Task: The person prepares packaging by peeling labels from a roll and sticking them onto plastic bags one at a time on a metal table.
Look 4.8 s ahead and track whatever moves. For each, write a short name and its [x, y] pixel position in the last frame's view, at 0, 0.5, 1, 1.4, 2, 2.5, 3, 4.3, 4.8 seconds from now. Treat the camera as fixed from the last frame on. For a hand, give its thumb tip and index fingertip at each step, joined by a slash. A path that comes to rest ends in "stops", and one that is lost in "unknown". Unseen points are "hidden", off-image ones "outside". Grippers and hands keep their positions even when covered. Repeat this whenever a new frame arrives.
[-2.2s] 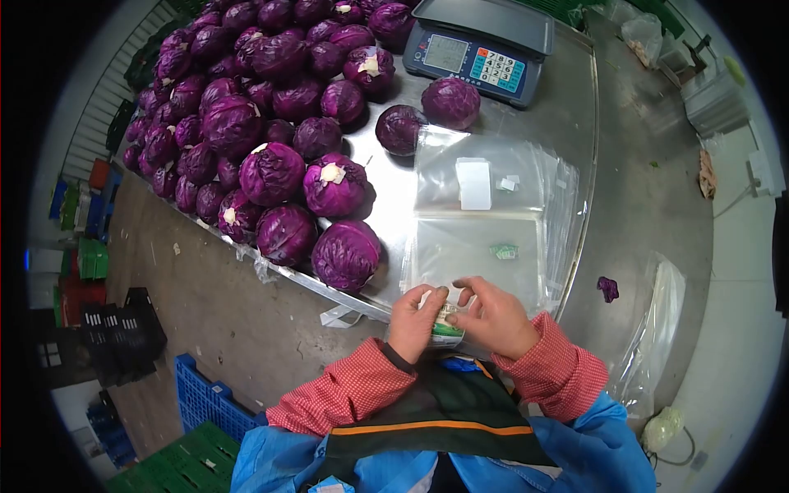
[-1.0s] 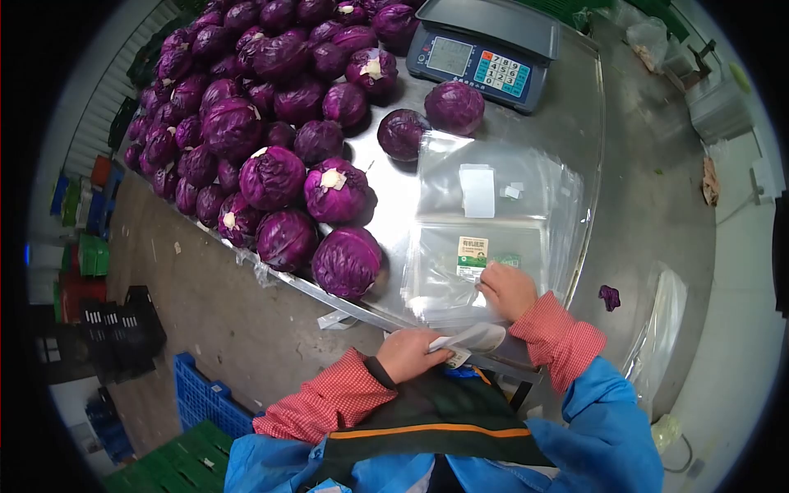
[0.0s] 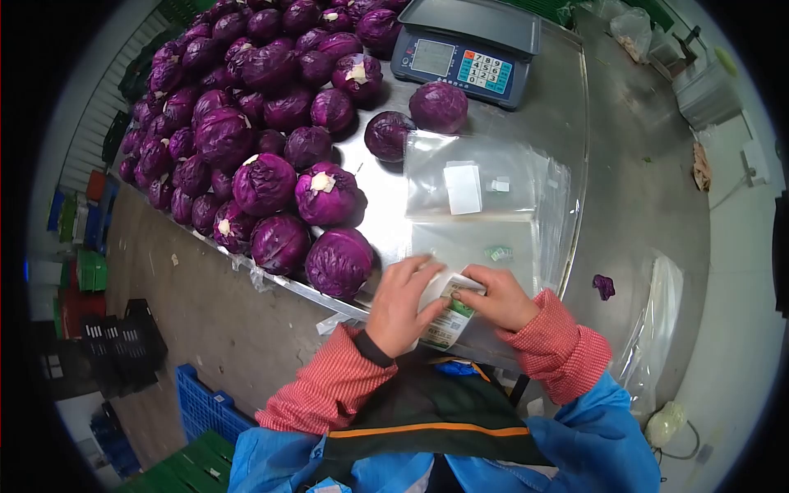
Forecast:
strip of labels on white backing: [446, 308] [434, 326] [426, 322] [427, 328] [450, 342] [456, 344] [460, 341] [405, 341] [439, 338]
green and white label: [454, 316] [436, 325] [434, 319] [439, 322] [467, 243] [472, 262] [485, 216] [469, 187] [469, 187]
green and white label: hidden hidden hidden hidden hidden hidden hidden [407, 350] [439, 341]
clear plastic bag: [473, 256] [473, 256] [473, 256] [473, 256] [473, 256] [473, 256] [478, 201] [475, 177] [475, 177]
left hand: [445, 290]/[437, 262] [427, 287]/[423, 305] [419, 292]/[427, 290] [435, 308]/[433, 300] [445, 339]/[443, 325] [451, 338]/[449, 329] [457, 326]/[454, 315] [396, 321]/[386, 298] [434, 297]/[436, 313]
right hand: [458, 295]/[462, 284] [469, 289]/[476, 277] [446, 305]/[449, 296] [459, 310]/[458, 304] [464, 264]/[476, 227] [473, 278]/[496, 241] [498, 198]/[504, 188] [413, 339]/[416, 326] [445, 318]/[452, 304]

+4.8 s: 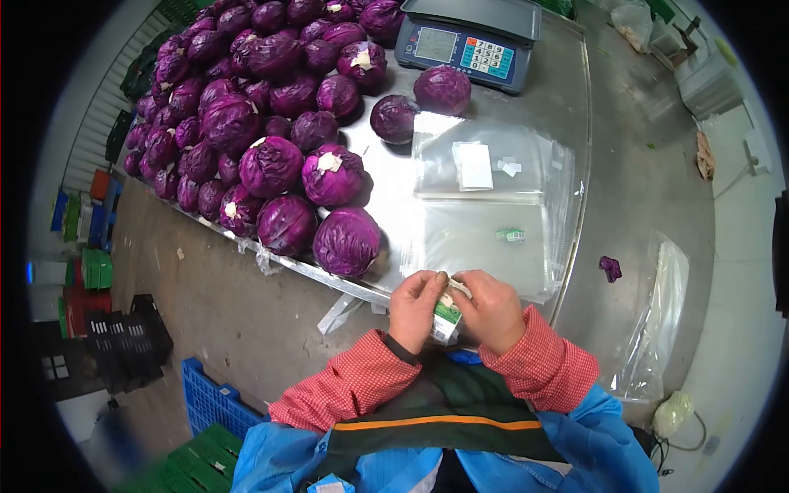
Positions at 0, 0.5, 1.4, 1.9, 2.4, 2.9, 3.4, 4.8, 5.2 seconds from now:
strip of labels on white backing: [446, 313] [471, 299] [450, 294] [466, 310] [453, 293] [451, 303] [463, 317] [456, 282] [452, 290]
green and white label: [446, 317] [475, 281] [473, 235] [460, 182] [475, 165] [475, 165] [475, 165] hidden hidden
green and white label: hidden hidden [450, 285] [469, 305] [458, 286] [454, 300] [490, 230] [470, 168] [470, 168]
green and white label: hidden hidden hidden hidden hidden hidden [468, 308] [458, 284] [454, 291]
clear plastic bag: [483, 243] [483, 243] [479, 241] [474, 184] [481, 154] [481, 154] [481, 154] hidden hidden
left hand: [441, 271]/[443, 287] [480, 320]/[482, 310] [446, 329]/[451, 311] [447, 341]/[457, 321] [451, 292]/[451, 267] [452, 278]/[454, 278] [464, 341]/[463, 329] [456, 265]/[456, 261] [457, 252]/[455, 261]
right hand: [452, 293]/[459, 278] [491, 256]/[490, 246] [484, 258]/[489, 253] [506, 185]/[513, 181] [465, 275]/[466, 263] [468, 280]/[473, 277] [500, 210]/[508, 206] [469, 268]/[472, 257] [468, 273]/[472, 257]

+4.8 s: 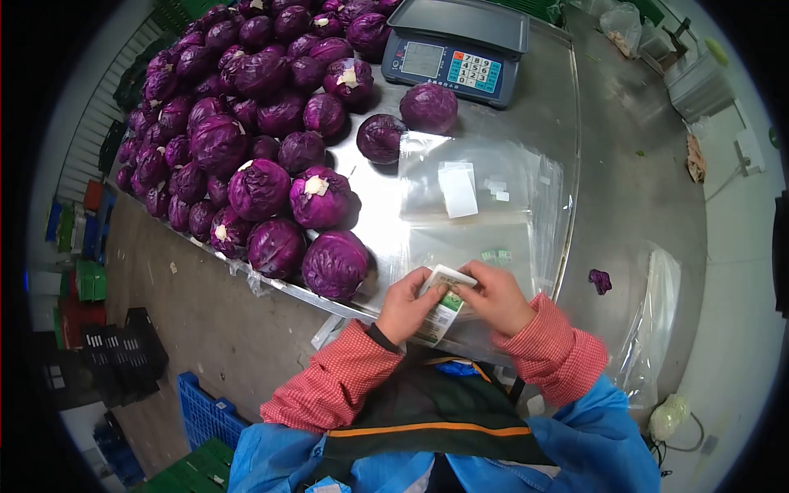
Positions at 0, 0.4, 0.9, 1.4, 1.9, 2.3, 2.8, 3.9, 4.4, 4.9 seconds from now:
strip of labels on white backing: [444, 304] [440, 313] [443, 357] [440, 321] [437, 324] [464, 322] [467, 330] [448, 310] [443, 322] [465, 328]
green and white label: [446, 306] [442, 313] [448, 352] [443, 301] [461, 256] [460, 257] [460, 252] [455, 186] stops
green and white label: hidden hidden hidden hidden hidden hidden hidden [449, 307] [448, 315] [461, 255]
clear plastic bag: [469, 259] [469, 259] [469, 259] [469, 259] [469, 259] [469, 259] [464, 261] [464, 177] stops
left hand: [444, 288]/[443, 284] [444, 275]/[443, 283] [459, 347]/[455, 335] [449, 317]/[445, 309] [437, 349]/[434, 335] [443, 344]/[453, 325] [445, 350]/[452, 335] [442, 334]/[446, 312] [450, 293]/[451, 289] [445, 355]/[444, 341]
right hand: [456, 291]/[459, 279] [455, 295]/[459, 280] [502, 232]/[506, 230] [458, 287]/[455, 281] [462, 268]/[477, 243] [470, 284]/[477, 276] [471, 281]/[476, 273] [453, 303]/[456, 285] [461, 291]/[466, 284] [458, 261]/[466, 236]

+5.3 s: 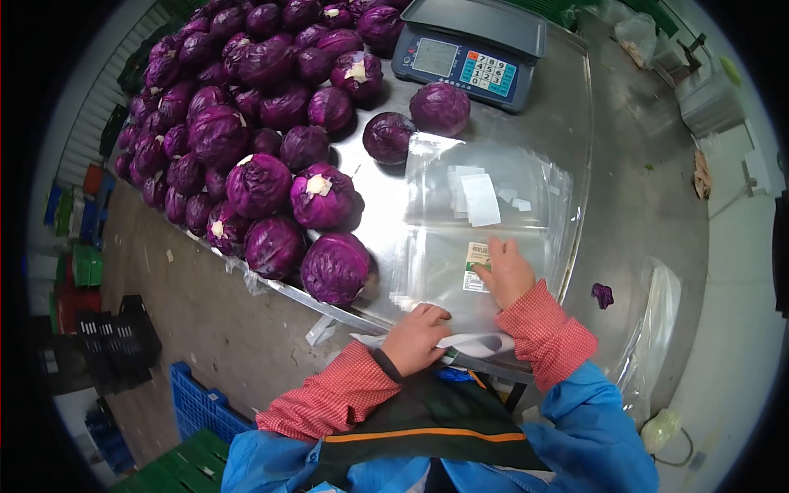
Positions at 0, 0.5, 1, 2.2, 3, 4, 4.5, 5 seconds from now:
strip of labels on white backing: [471, 345] [474, 337] [451, 312] [441, 317] [440, 325] [476, 340] stops
green and white label: [477, 267] [468, 251] [474, 193] stops
green and white label: hidden hidden [455, 307] [448, 305] [448, 314] [481, 268] [479, 265] [480, 259]
clear plastic bag: [477, 271] [473, 263] [478, 182] stops
left hand: [443, 345]/[449, 333] [446, 348]/[452, 331] [445, 329]/[445, 312] [445, 298]/[437, 291] [446, 309]/[440, 300] [457, 370]/[456, 355] [456, 353]/[456, 345] [457, 353]/[458, 344]
right hand: [475, 273]/[494, 245] [478, 268]/[481, 263] [465, 296]/[468, 282] [509, 233]/[515, 233] [508, 310]/[519, 308] [487, 258]/[490, 240] [480, 276]/[489, 240] [488, 289]/[492, 283]

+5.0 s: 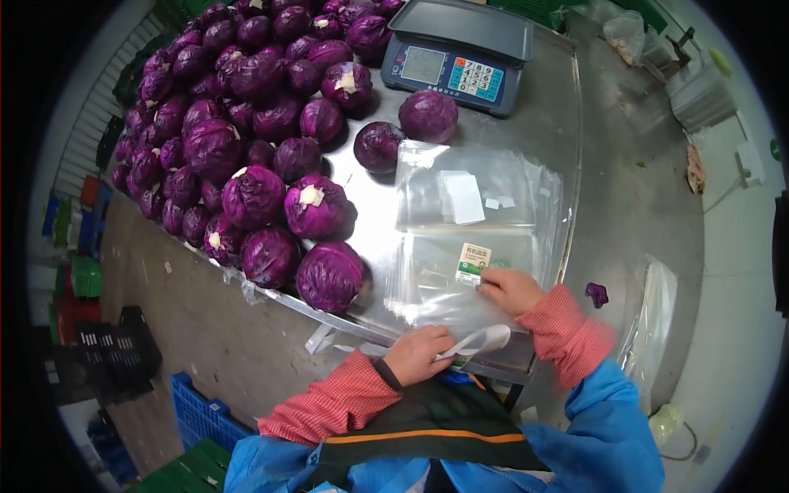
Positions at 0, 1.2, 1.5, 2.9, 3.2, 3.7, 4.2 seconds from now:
strip of labels on white backing: [476, 343] [471, 346] [467, 336] [447, 327] [465, 346] [461, 336] [449, 319]
green and white label: [472, 264] [471, 200] [471, 200] hidden hidden hidden hidden
green and white label: hidden [471, 270] [469, 200] [469, 200] [469, 200] [469, 200] hidden
green and white label: hidden hidden hidden [453, 304] [466, 262] [464, 257] [466, 202]
clear plastic bag: [469, 274] [470, 189] [470, 189] hidden hidden hidden hidden
clear plastic bag: hidden hidden hidden [469, 273] [469, 273] [466, 270] [467, 191]
left hand: [451, 357]/[452, 348] [450, 370]/[449, 356] [443, 355]/[445, 340] [458, 321]/[454, 307] [449, 372]/[444, 361] [443, 361]/[441, 346] [434, 338]/[430, 316]
right hand: [480, 293]/[484, 287] [477, 260]/[483, 246] [470, 286]/[480, 258] [472, 291]/[477, 286] [468, 258]/[478, 242] [476, 280]/[479, 275] [459, 307]/[460, 287]

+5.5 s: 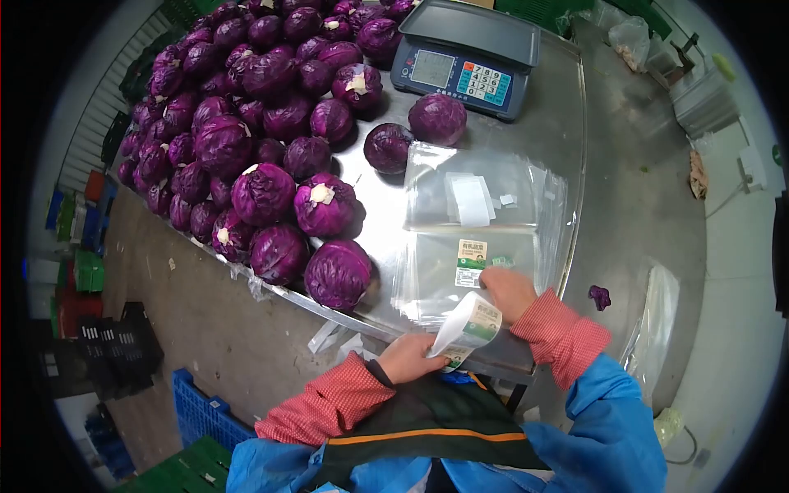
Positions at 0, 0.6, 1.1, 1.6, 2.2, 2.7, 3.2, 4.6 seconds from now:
strip of labels on white backing: [466, 329] [457, 327] [450, 323] [453, 326] [462, 336] [469, 335] [462, 323] [473, 348]
green and white label: [471, 264] [472, 249] [472, 201] [472, 201] [472, 201] [472, 201] hidden hidden
green and white label: hidden hidden [456, 314] [460, 302] [469, 264] [467, 265] [470, 201] [470, 201]
clear plastic bag: [472, 272] [470, 256] [474, 190] [474, 190] [474, 190] [474, 190] hidden hidden
clear plastic bag: hidden hidden [473, 269] [473, 269] [473, 269] [470, 273] [476, 193] [473, 190]
left hand: [447, 362]/[449, 343] [439, 362]/[440, 342] [447, 310]/[440, 290] [463, 317]/[464, 309] [440, 357]/[438, 342] [446, 353]/[447, 339] [446, 342]/[447, 324] [444, 356]/[448, 341]
right hand: [480, 293]/[489, 287] [494, 246]/[498, 238] [463, 306]/[466, 291] [475, 294]/[475, 286] [473, 283]/[488, 263] [479, 288]/[488, 280] [501, 203]/[514, 179] [474, 301]/[484, 289]

